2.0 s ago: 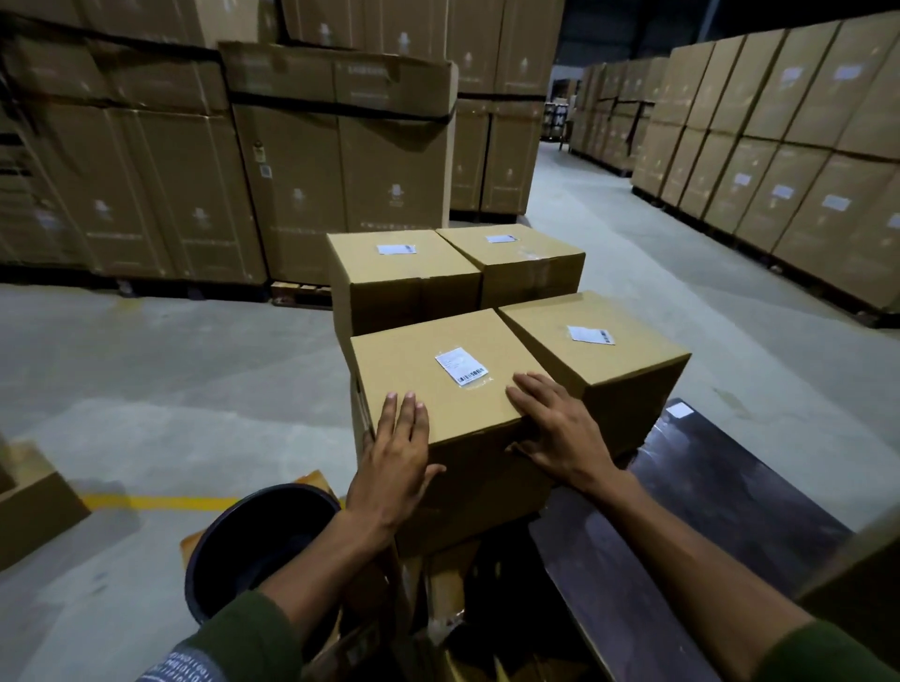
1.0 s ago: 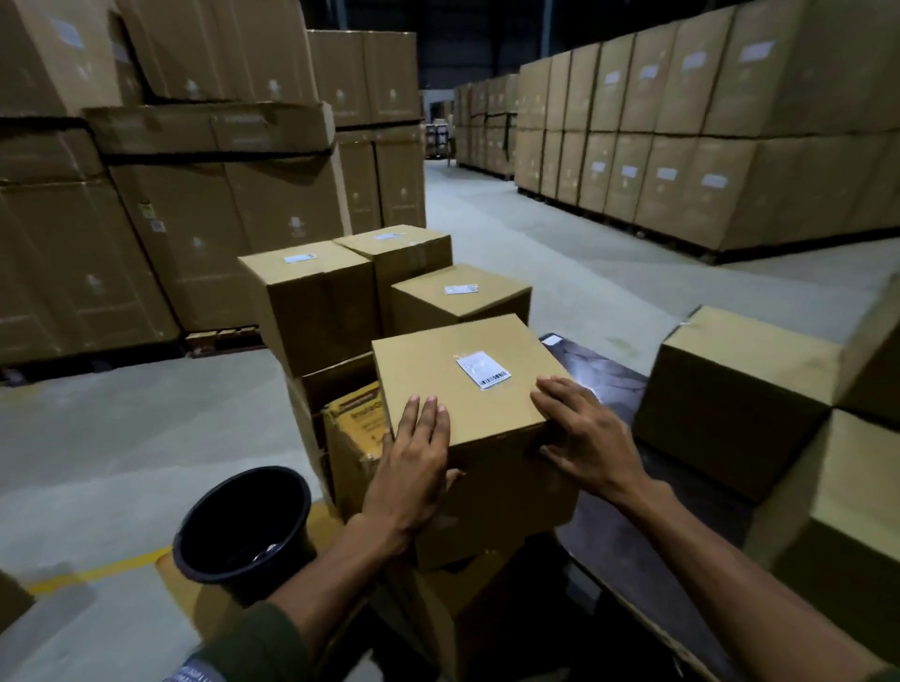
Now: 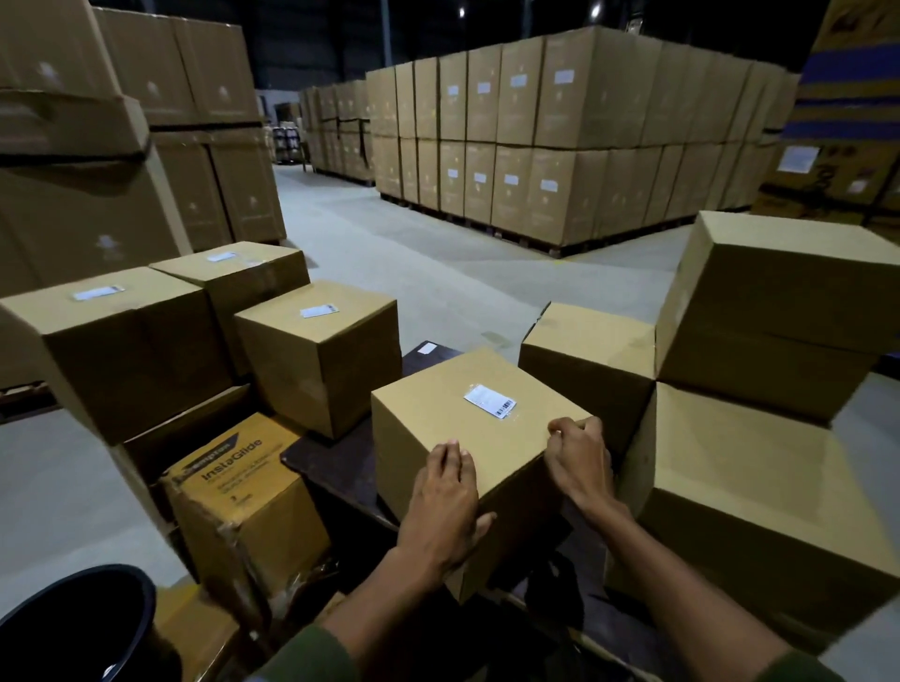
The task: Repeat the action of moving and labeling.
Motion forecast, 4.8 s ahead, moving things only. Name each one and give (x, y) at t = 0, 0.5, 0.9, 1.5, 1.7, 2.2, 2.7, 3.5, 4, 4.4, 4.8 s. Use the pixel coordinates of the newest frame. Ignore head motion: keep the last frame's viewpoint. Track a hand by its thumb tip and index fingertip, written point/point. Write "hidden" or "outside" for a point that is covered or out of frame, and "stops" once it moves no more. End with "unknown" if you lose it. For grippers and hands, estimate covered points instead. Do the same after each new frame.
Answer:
plain cardboard box: (478, 457) (481, 459) (494, 462) (521, 473) (533, 473) (536, 473) (533, 472) (525, 473) (518, 472) stops
white barcode label: (489, 401) (493, 396) (487, 387) (485, 389) (485, 389) (487, 390) (487, 387) (511, 372) (465, 376) (495, 371) (495, 390)
left hand: (493, 506)/(464, 442) (470, 491)/(450, 424) (434, 427)/(425, 391) (438, 442)/(419, 407) (439, 440)/(421, 406) (440, 442)/(422, 404) (440, 440)/(422, 403) (436, 442)/(419, 409) (426, 440)/(412, 409) stops
right hand: (554, 433)/(551, 426) (546, 428)/(557, 410) (539, 415)/(549, 394) (480, 389)/(495, 376) (485, 396)/(492, 380) (487, 401)/(492, 380) (482, 400)/(493, 375) (511, 372)/(507, 379) (466, 369)/(468, 383) (495, 367)/(495, 376) (495, 384)/(494, 391)

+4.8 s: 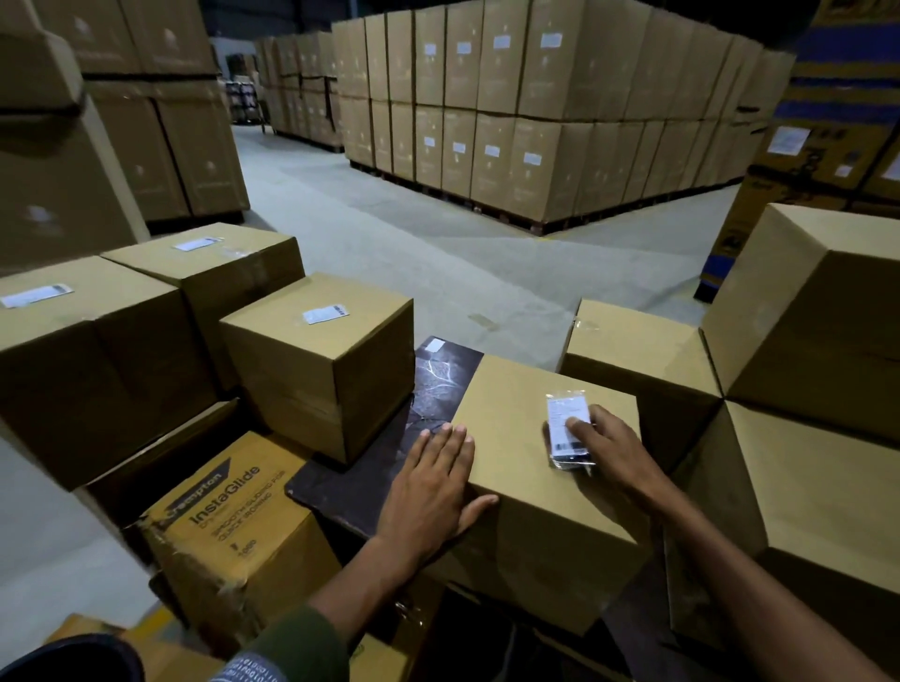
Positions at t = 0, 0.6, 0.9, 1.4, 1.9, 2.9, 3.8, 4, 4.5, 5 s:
plain cardboard box: (546, 485) (523, 483) (521, 472) (521, 472) (521, 472) (521, 472) (521, 472) (536, 465) (545, 476) (563, 433)
white barcode label: (568, 426) (581, 423) (542, 408) (420, 409) (37, 578) hidden hidden hidden hidden hidden
left hand: (492, 493)/(462, 446) (484, 476)/(465, 441) (492, 474)/(473, 427) (339, 499)/(299, 447) outside outside (447, 535)/(428, 452) (478, 527)/(472, 436) (477, 512)/(490, 433) (464, 445)/(490, 388)
right hand: (570, 419)/(566, 426) (582, 417)/(581, 427) (543, 403)/(542, 415) (434, 417)/(436, 433) (62, 573)/(59, 584) outside/(52, 673) (525, 513)/(539, 478) (545, 550)/(584, 482) (563, 549)/(585, 478) (584, 529)/(601, 448)

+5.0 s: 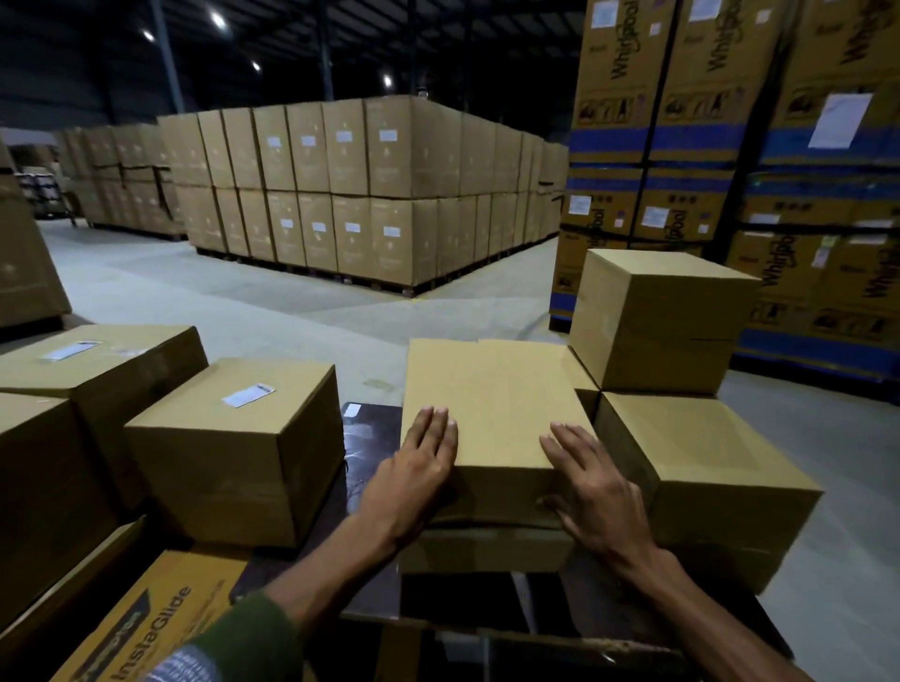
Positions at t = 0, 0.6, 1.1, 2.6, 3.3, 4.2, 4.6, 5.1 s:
plain cardboard box: (492, 457) (526, 310) (539, 301) (545, 315) stops
left hand: (438, 468)/(451, 412) (476, 324)/(474, 258) (506, 301)/(505, 250) (521, 297)/(525, 253) (524, 295)/(522, 256) (490, 319)/(473, 283) (398, 374)/(372, 348) (312, 433)/(262, 400)
right hand: (548, 505)/(544, 435) (576, 347)/(578, 278) (583, 322)/(585, 266) (586, 303)/(590, 266) (595, 295)/(598, 265) (529, 303)/(531, 281) (428, 353)/(423, 337) (341, 413)/(326, 378)

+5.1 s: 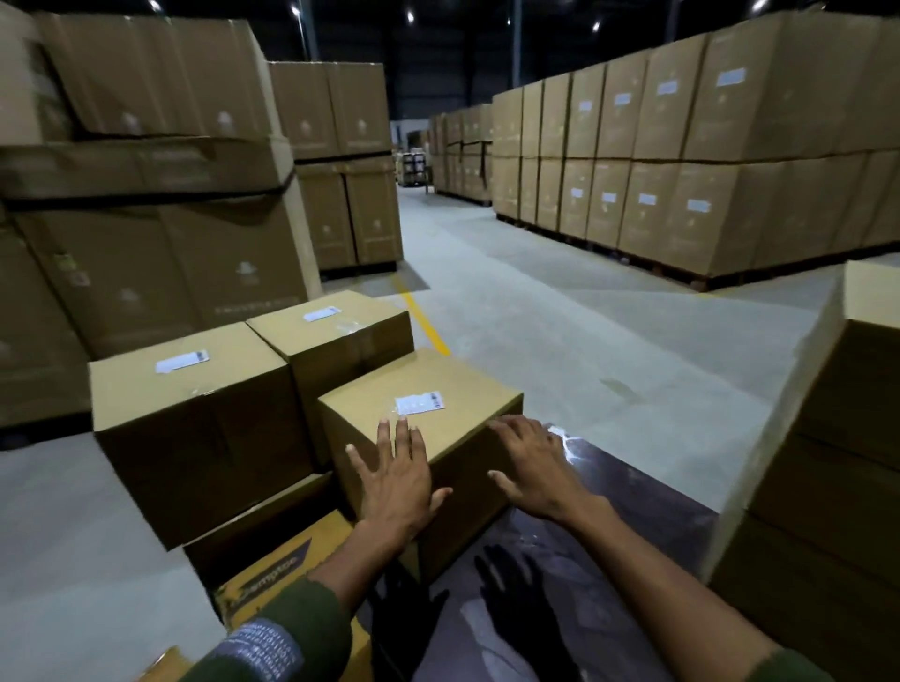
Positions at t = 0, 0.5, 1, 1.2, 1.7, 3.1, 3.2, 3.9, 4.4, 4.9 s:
plain cardboard box: (425, 450) (444, 429) (468, 456) (471, 483) (478, 589) (582, 663) (587, 662) (616, 657) (628, 649) (629, 643)
white barcode label: (419, 404) (426, 406) (449, 419) (468, 433) (502, 513) (555, 591) (556, 588) (551, 600) (570, 591) (582, 586)
left hand: (451, 483)/(412, 422) (436, 479)/(417, 428) (456, 497)/(423, 435) (461, 516)/(435, 448) (457, 606)/(456, 511) (475, 653)/(484, 585) (475, 656)/(484, 585) (475, 664)/(482, 590) (481, 650)/(479, 579) (479, 647)/(481, 584)
right hand: (490, 473)/(488, 419) (490, 454)/(477, 382) (508, 482)/(509, 425) (520, 514)/(531, 450) (539, 649)/(584, 572) (567, 610)/(606, 577) (552, 607)/(597, 576) (531, 613)/(583, 632) (568, 588)/(585, 588) (589, 567)/(585, 592)

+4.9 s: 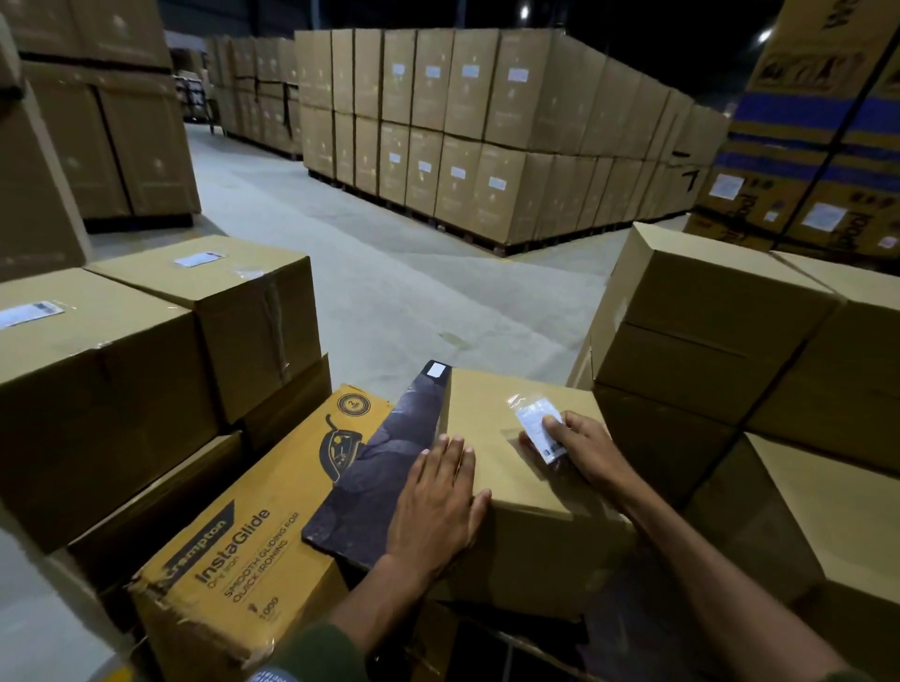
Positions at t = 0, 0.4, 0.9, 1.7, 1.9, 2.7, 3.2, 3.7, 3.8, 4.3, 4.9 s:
plain cardboard box: (532, 489) (522, 492) (525, 491) (529, 493) (526, 494) (487, 489) stops
white barcode label: (543, 429) (515, 425) (530, 416) (521, 438) (557, 442) (521, 445) (149, 655) outside hidden hidden hidden
left hand: (483, 490)/(463, 458) (482, 487)/(461, 457) (482, 488)/(463, 456) (481, 490)/(462, 454) (482, 488)/(462, 457) (448, 504)/(409, 465) outside outside outside outside (473, 596)/(444, 517)
right hand: (544, 417)/(542, 435) (517, 412)/(531, 439) (530, 406)/(542, 430) (524, 423)/(542, 448) (557, 429)/(570, 453) (523, 437)/(524, 454) (151, 643)/(156, 639) outside outside outside (571, 553)/(568, 522)

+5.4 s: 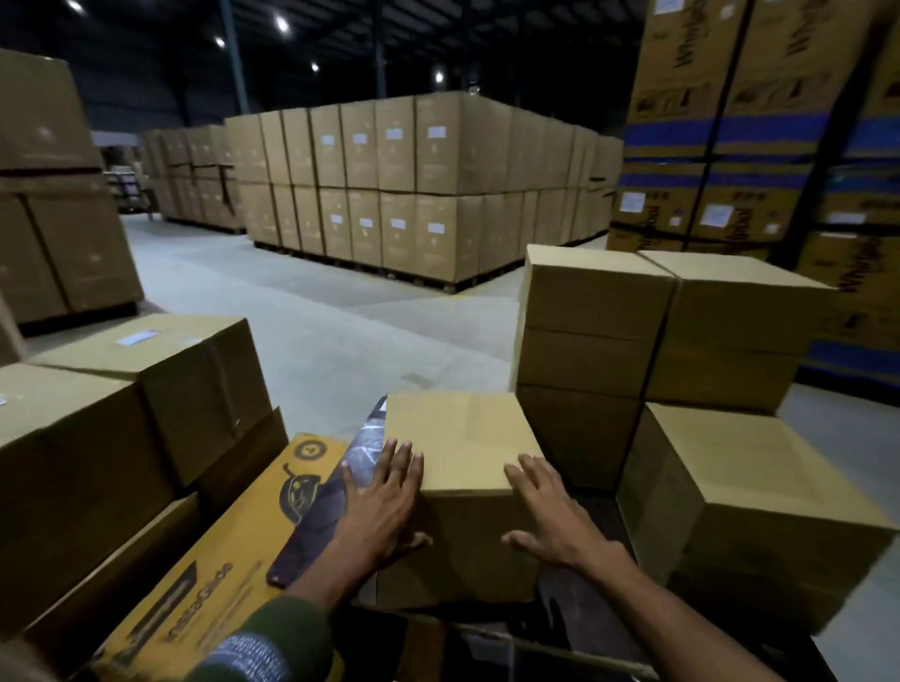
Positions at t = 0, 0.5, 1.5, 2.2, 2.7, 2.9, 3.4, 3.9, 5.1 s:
plain cardboard box: (458, 489) (470, 503) (710, 393) (824, 420) (818, 406) (818, 404) (830, 405) (894, 410) hidden
left hand: (432, 532)/(417, 449) (403, 538)/(412, 466) (746, 439)/(738, 341) (829, 390)/(843, 323) (819, 377)/(823, 312) (816, 375)/(819, 312) (815, 379)/(827, 310) (848, 393)/(822, 303) (121, 656)/(49, 584)
right hand: (504, 534)/(509, 460) (504, 523)/(501, 462) outside outside outside outside outside outside (177, 622)/(186, 550)

